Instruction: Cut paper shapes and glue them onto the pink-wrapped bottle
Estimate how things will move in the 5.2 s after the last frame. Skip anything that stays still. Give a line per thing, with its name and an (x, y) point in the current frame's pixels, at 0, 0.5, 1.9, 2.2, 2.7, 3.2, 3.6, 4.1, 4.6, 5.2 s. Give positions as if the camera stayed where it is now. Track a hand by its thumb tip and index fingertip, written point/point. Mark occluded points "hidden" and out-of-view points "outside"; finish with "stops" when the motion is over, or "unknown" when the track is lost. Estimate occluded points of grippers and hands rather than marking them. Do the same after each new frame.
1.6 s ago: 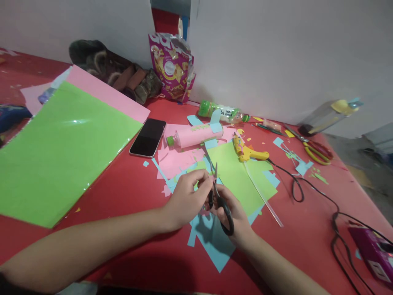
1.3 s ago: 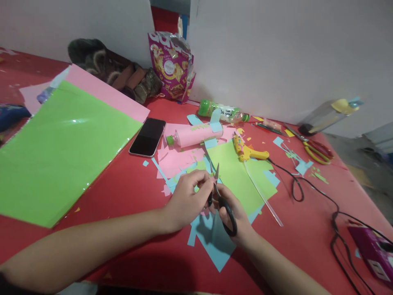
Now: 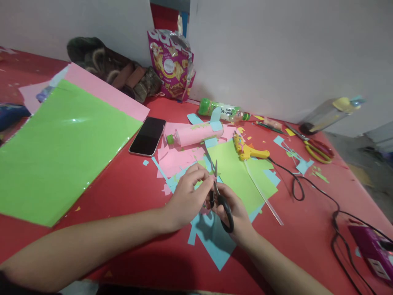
black-handled scissors: (217, 195) (217, 193) (221, 192) (231, 186) (237, 186) (237, 187) (239, 186) (219, 194) (216, 197) (216, 196)
tiny paper cutout: (214, 177) (214, 177) (209, 198) (212, 192) (220, 189) (220, 188) (220, 187) (208, 165) (208, 173) (208, 175)
left hand: (213, 175)/(207, 191) (213, 175)/(210, 190) (203, 200)/(200, 209) (203, 190)/(203, 196) (219, 188)/(216, 199) (222, 188)/(218, 202) (217, 187)/(213, 199) (206, 164)/(202, 175) (207, 172)/(202, 183) (207, 174)/(204, 186)
right hand: (219, 207)/(208, 188) (217, 206)/(210, 186) (205, 204)/(214, 183) (215, 191)/(224, 176) (220, 189)/(232, 174) (221, 190)/(233, 176) (222, 187)/(235, 174) (213, 203)/(210, 183) (213, 207)/(206, 189) (212, 206)/(207, 190)

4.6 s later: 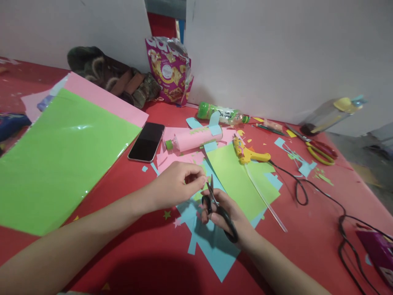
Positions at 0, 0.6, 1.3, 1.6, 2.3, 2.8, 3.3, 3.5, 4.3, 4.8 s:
left hand: (205, 179)/(200, 190) (206, 181)/(203, 194) (205, 181)/(205, 192) (204, 182)/(200, 193) (199, 183)/(194, 193) (199, 183)/(197, 193) (200, 183)/(198, 194) (200, 184)/(197, 195) (208, 184)/(205, 194) (209, 184)/(207, 196)

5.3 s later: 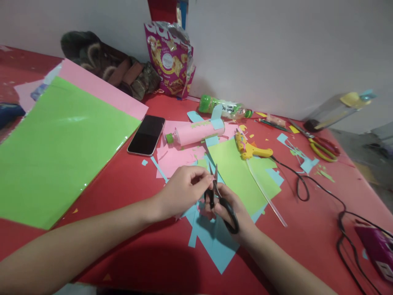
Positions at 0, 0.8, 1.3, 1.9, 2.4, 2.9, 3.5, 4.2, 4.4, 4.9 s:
black-handled scissors: (217, 197) (218, 200) (217, 200) (217, 201) (216, 202) (216, 202) (216, 202) (215, 200) (221, 194) (230, 174)
left hand: (213, 178)/(209, 191) (212, 181)/(210, 195) (213, 180)/(210, 196) (213, 181)/(210, 197) (210, 182)/(206, 199) (210, 183)/(207, 200) (211, 182)/(207, 200) (210, 180)/(205, 197) (211, 179)/(205, 196) (212, 181)/(207, 194)
right hand: (215, 207)/(209, 191) (213, 209)/(209, 190) (211, 207)/(209, 190) (212, 207)/(208, 189) (211, 208)/(205, 192) (210, 209)/(206, 193) (208, 210)/(205, 193) (207, 208)/(207, 192) (217, 198)/(212, 185) (227, 182)/(237, 163)

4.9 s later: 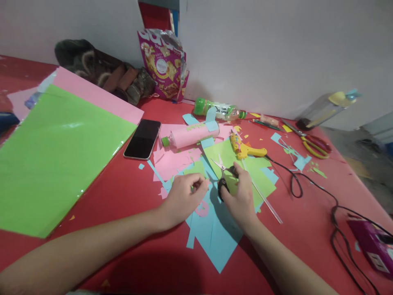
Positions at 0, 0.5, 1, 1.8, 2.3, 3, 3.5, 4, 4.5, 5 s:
black-handled scissors: (225, 175) (228, 174) (218, 178) (215, 176) stops
yellow hot glue gun: (243, 149) (243, 149) (243, 149) (243, 149) (241, 147) (252, 110) (221, 135) (213, 137) stops
left hand: (207, 181)/(203, 195) (207, 181)/(205, 187) (205, 179)/(205, 184) (182, 154)/(181, 164) (176, 147)/(176, 156) (175, 144)/(175, 150) (176, 149)/(178, 153) (177, 147)/(179, 151) stops
right hand: (223, 182)/(232, 163) (224, 181)/(231, 166) (220, 184)/(222, 170) (247, 158)/(251, 150) (252, 153)/(248, 144) (245, 128)/(248, 132) (229, 147)/(222, 147) (220, 149)/(217, 151) stops

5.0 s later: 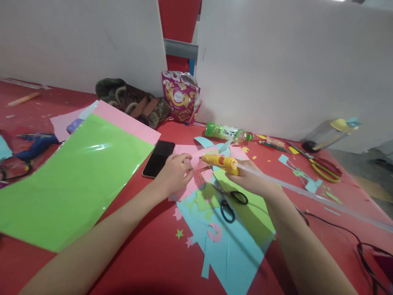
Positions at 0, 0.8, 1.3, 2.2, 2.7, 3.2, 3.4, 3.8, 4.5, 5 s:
yellow hot glue gun: (224, 163) (225, 164) (224, 164) (224, 164) (223, 172) (243, 172) (241, 174) (239, 175) (236, 177) (236, 177)
tiny paper cutout: hidden hidden hidden hidden hidden hidden hidden (200, 175) (197, 175) (197, 148)
left hand: (192, 169)/(193, 172) (192, 170)/(192, 173) (192, 169)/(192, 172) (192, 169)/(192, 171) (189, 166)/(191, 171) (191, 165)/(191, 171) (194, 167)/(193, 173) (201, 176)/(197, 184) (197, 176)/(195, 184) (191, 168)/(193, 162)
right hand: (231, 173)/(228, 174) (232, 174)/(227, 175) (231, 174)/(227, 173) (230, 174)/(231, 177) (229, 177)/(225, 176) (257, 184)/(252, 171) (253, 183)/(250, 173) (209, 172)/(208, 171) (199, 173)/(199, 177) (199, 148)/(197, 149)

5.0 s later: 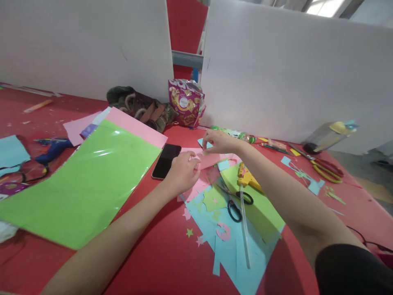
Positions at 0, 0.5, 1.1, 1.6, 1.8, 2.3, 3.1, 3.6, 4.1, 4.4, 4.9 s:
left hand: (199, 169)/(200, 164) (197, 171)/(200, 165) (196, 172)/(201, 166) (197, 172)/(201, 165) (197, 172)/(201, 164) (197, 172)/(201, 165) (197, 172)/(202, 165) (199, 174)/(201, 167) (207, 192)/(203, 191) (212, 205)/(206, 195) (213, 212)/(207, 194)
right hand: (206, 151)/(204, 151) (204, 153)/(202, 153) (209, 148)/(205, 149) (212, 153)/(204, 156) (212, 155)/(203, 156) (211, 153)/(203, 154) (210, 154)/(203, 156) (219, 165)/(213, 166) (220, 199)/(219, 201) (216, 201)/(214, 201) (216, 199)/(214, 200)

